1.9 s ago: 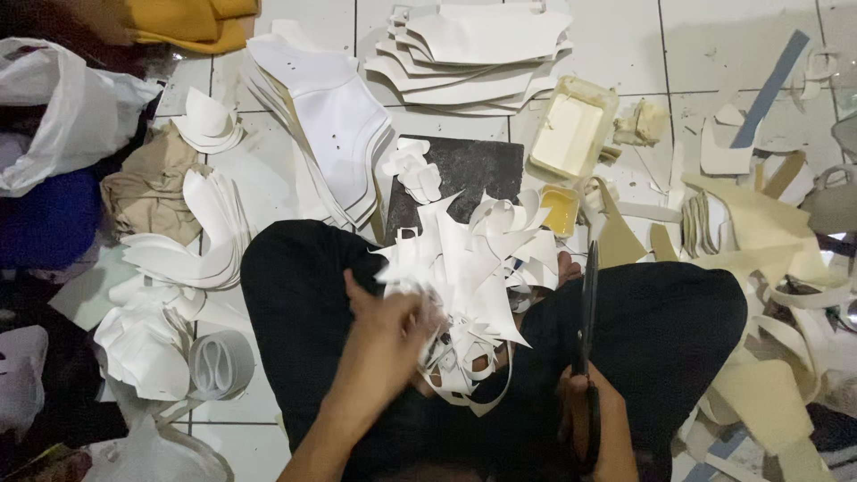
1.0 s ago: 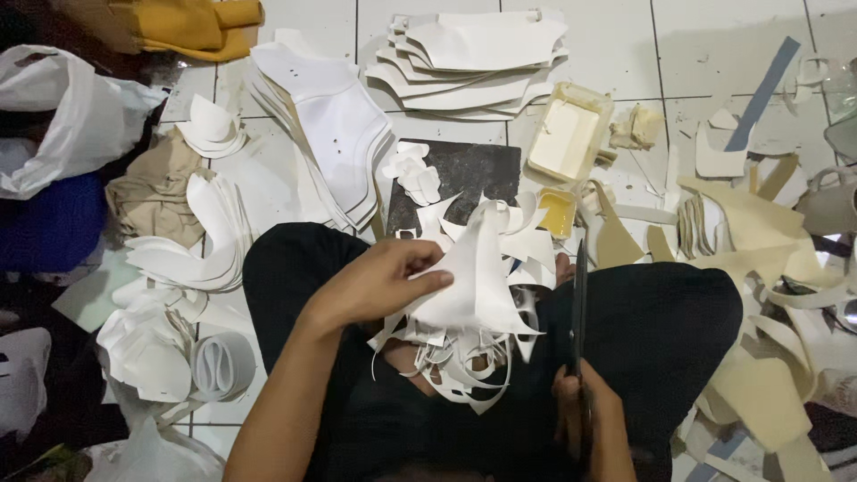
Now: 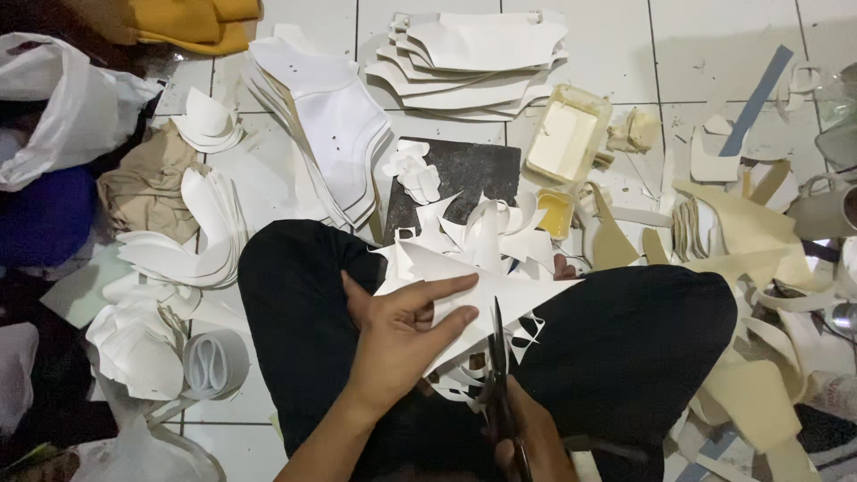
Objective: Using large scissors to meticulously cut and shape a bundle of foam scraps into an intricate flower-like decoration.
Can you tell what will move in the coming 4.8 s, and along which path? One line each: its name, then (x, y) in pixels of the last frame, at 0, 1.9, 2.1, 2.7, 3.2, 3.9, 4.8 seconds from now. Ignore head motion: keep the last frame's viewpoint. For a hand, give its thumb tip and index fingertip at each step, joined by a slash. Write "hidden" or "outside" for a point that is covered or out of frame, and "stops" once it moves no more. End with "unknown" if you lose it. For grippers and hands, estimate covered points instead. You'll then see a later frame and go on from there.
large black scissors: (502, 388) (540, 373) (551, 371) (631, 342) (583, 327) (502, 378) (511, 375)
large triangular white foam scrap: (475, 297) (494, 249) stops
small pointed white foam scrap: hidden hidden (493, 306) (508, 308) (451, 286) (497, 298) (504, 306)
left hand: (471, 318)/(472, 285) (464, 284)/(460, 270) (493, 290)/(490, 285) (461, 312)/(468, 324) (483, 328)/(477, 299) (495, 327)/(482, 295) (506, 327)/(498, 300)
right hand: (509, 438)/(478, 411) (532, 432)/(522, 435) (551, 407)/(528, 419) (525, 357)/(537, 364) (503, 363)/(513, 355) (493, 414)/(483, 413) (496, 396)/(494, 376)

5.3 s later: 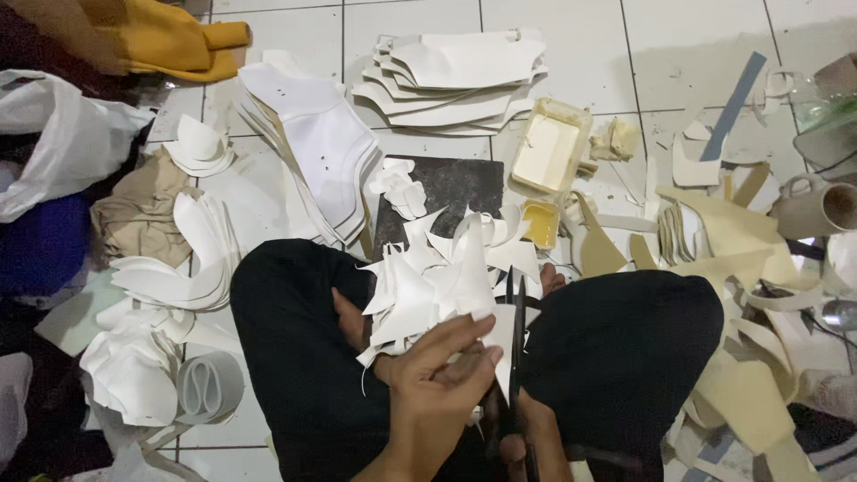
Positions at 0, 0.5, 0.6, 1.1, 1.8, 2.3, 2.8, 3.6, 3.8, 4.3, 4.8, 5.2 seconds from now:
large black scissors: (513, 382) (506, 379) (507, 379) (502, 382) (504, 388) (506, 393) (498, 379) (497, 392) (498, 394) (497, 389) stops
small pointed white foam scrap: (495, 339) (489, 347) (487, 345) (481, 356) (466, 328) (460, 316) (475, 323) (486, 322) (486, 324) (480, 323) (475, 314) (488, 333)
left hand: (496, 358)/(487, 327) (486, 365)/(482, 334) (485, 363)/(473, 323) (488, 353)/(481, 363) (478, 335)/(474, 340) (462, 322)/(449, 314) (487, 338)/(477, 320) (491, 353)/(476, 324) (492, 356)/(477, 325) (482, 350)/(476, 317) (479, 339)/(468, 300) (487, 352)/(476, 313)
right hand: (508, 402)/(509, 409) (525, 442)/(483, 401) (526, 444)/(488, 432) (508, 421)/(484, 424) (497, 421)/(507, 447) (506, 420)/(518, 449) (499, 423)/(471, 409) (491, 441)/(479, 442) (490, 442)/(482, 445) (495, 455)/(486, 446) (490, 440)/(485, 446) (492, 426)/(482, 430)

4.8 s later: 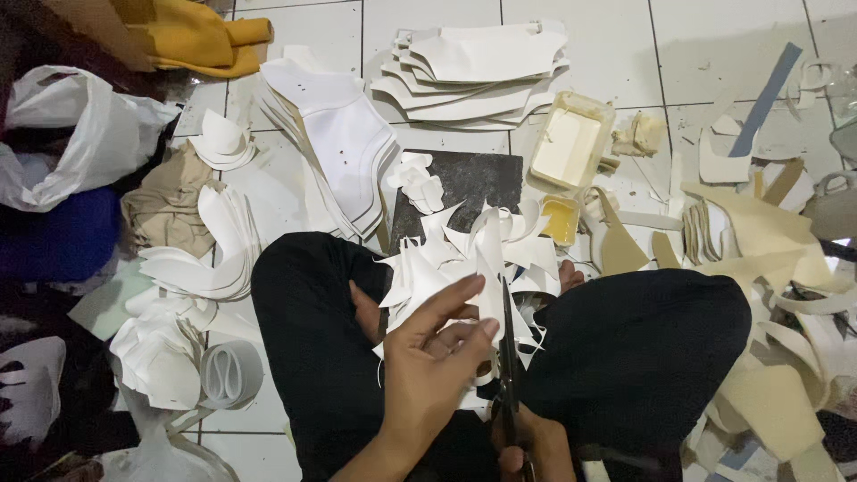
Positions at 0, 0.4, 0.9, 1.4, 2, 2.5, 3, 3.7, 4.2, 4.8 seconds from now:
large black scissors: (509, 382) (514, 380) (513, 386) (515, 387) (513, 387) (513, 383) (512, 385) (524, 373) (579, 382) (564, 377)
small pointed white foam scrap: (490, 308) (502, 327) (498, 340) (496, 321) (483, 318) (480, 328) (474, 306) (430, 200) stops
spiky white foam scrap: hidden hidden hidden hidden hidden hidden hidden (424, 303) (429, 303) (457, 359)
left hand: (493, 333)/(483, 293) (502, 346)/(491, 307) (501, 337)/(489, 343) (495, 328)/(490, 335) (487, 318)/(487, 321) (497, 329)/(492, 334) (487, 314)/(478, 325) (426, 221)/(421, 220) (442, 293)/(413, 285) (440, 350)/(461, 347)
right hand: (503, 435)/(498, 441) (505, 422)/(495, 425) (501, 427)/(495, 431) (505, 442)/(515, 454) (505, 449)/(512, 454) (503, 437)/(495, 436) (514, 416)/(516, 450) (532, 402)/(509, 422) (582, 412)/(569, 414) (553, 416)/(529, 405)

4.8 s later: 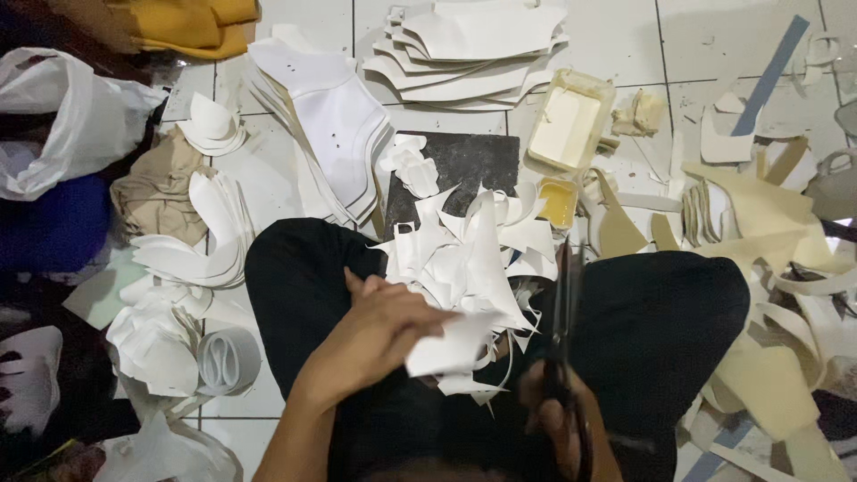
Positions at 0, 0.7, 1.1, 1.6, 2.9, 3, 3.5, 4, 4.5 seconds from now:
large black scissors: (560, 359) (601, 343) (489, 387) (494, 373) (509, 363) (508, 365) (508, 361) (509, 361) (511, 368)
spiky white foam scrap: (450, 343) (492, 280) (483, 257) (497, 264) (509, 293) (510, 294) (511, 305) (486, 312) (466, 300)
left hand: (433, 333)/(454, 330) (464, 308)/(464, 284) (456, 288)/(451, 250) (469, 307)/(465, 269) (491, 327)/(484, 284) (489, 326)/(480, 279) (496, 320)/(484, 334) (486, 314)/(483, 314) (480, 297)/(478, 299)
right hand: (548, 398)/(525, 387) (520, 369)/(510, 381) (500, 438)/(466, 400) (510, 430)/(473, 388) (502, 397)/(487, 393) (508, 403)/(493, 401) (523, 415)/(484, 401) (511, 392)/(505, 402) (528, 424)/(507, 423)

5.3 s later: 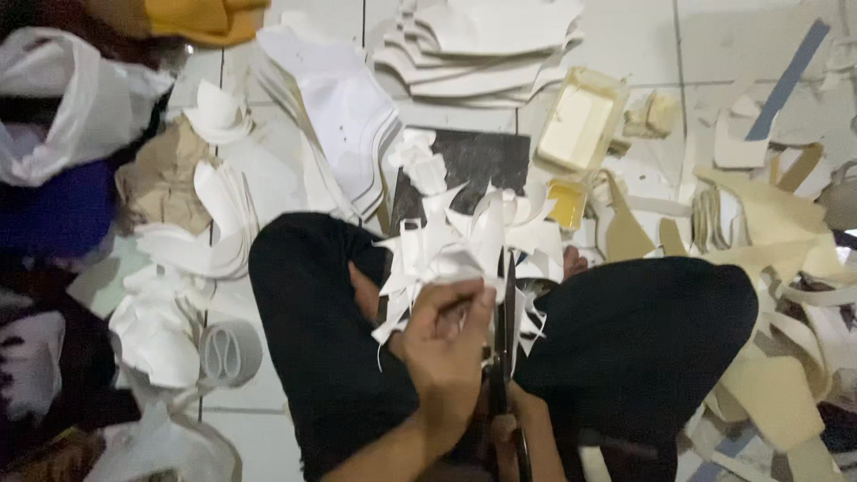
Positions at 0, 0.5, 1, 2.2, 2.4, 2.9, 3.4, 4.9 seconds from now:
large black scissors: (501, 364) (506, 365) (506, 372) (506, 365) (506, 365) (509, 370) (508, 370) (537, 357)
spiky white foam scrap: (477, 278) (478, 282) (488, 287) (490, 324) (487, 319) (478, 310) (474, 323) (419, 182)
left hand: (492, 303)/(483, 291) (488, 312)/(475, 294) (488, 313)/(481, 285) (492, 318)/(489, 320) (489, 316)/(484, 321) (484, 308)/(481, 312) (492, 328)/(486, 339) (423, 191)/(405, 181)
right hand: (507, 415)/(471, 413) (516, 420)/(487, 424) (509, 418)/(498, 418) (507, 408)/(495, 408) (518, 426)/(489, 419) (510, 404)/(518, 443) (508, 417)/(500, 420) (542, 385)/(530, 423)

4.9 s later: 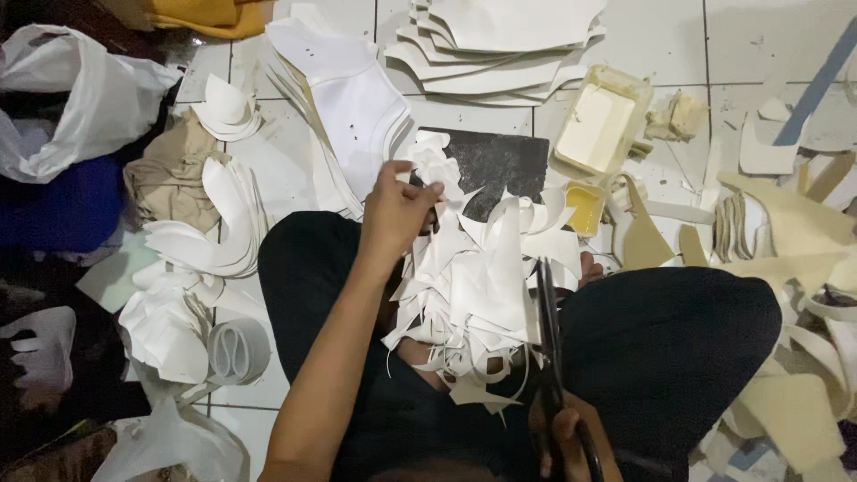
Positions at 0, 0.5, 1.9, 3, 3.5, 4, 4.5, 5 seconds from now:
large black scissors: (552, 368) (581, 376) (514, 393) (525, 411) (525, 382) (527, 386) (539, 384) (534, 371)
narrow white foam scrap: hidden hidden (448, 303) (509, 285) (518, 292) (517, 294) (519, 342) (522, 329)
left hand: (439, 195)/(421, 182) (480, 320)/(458, 277) (473, 319)/(462, 309) (504, 332)/(500, 301) (514, 337)/(509, 303) (513, 338)/(510, 302) (525, 370)/(527, 332) (506, 362)/(524, 349)
right hand: (556, 399)/(541, 435) (590, 406)/(556, 429) (511, 425)/(506, 432) (540, 478)/(495, 423) (519, 423)/(509, 422) (535, 457)/(514, 445) (551, 454)/(512, 426) (521, 436)/(529, 436)

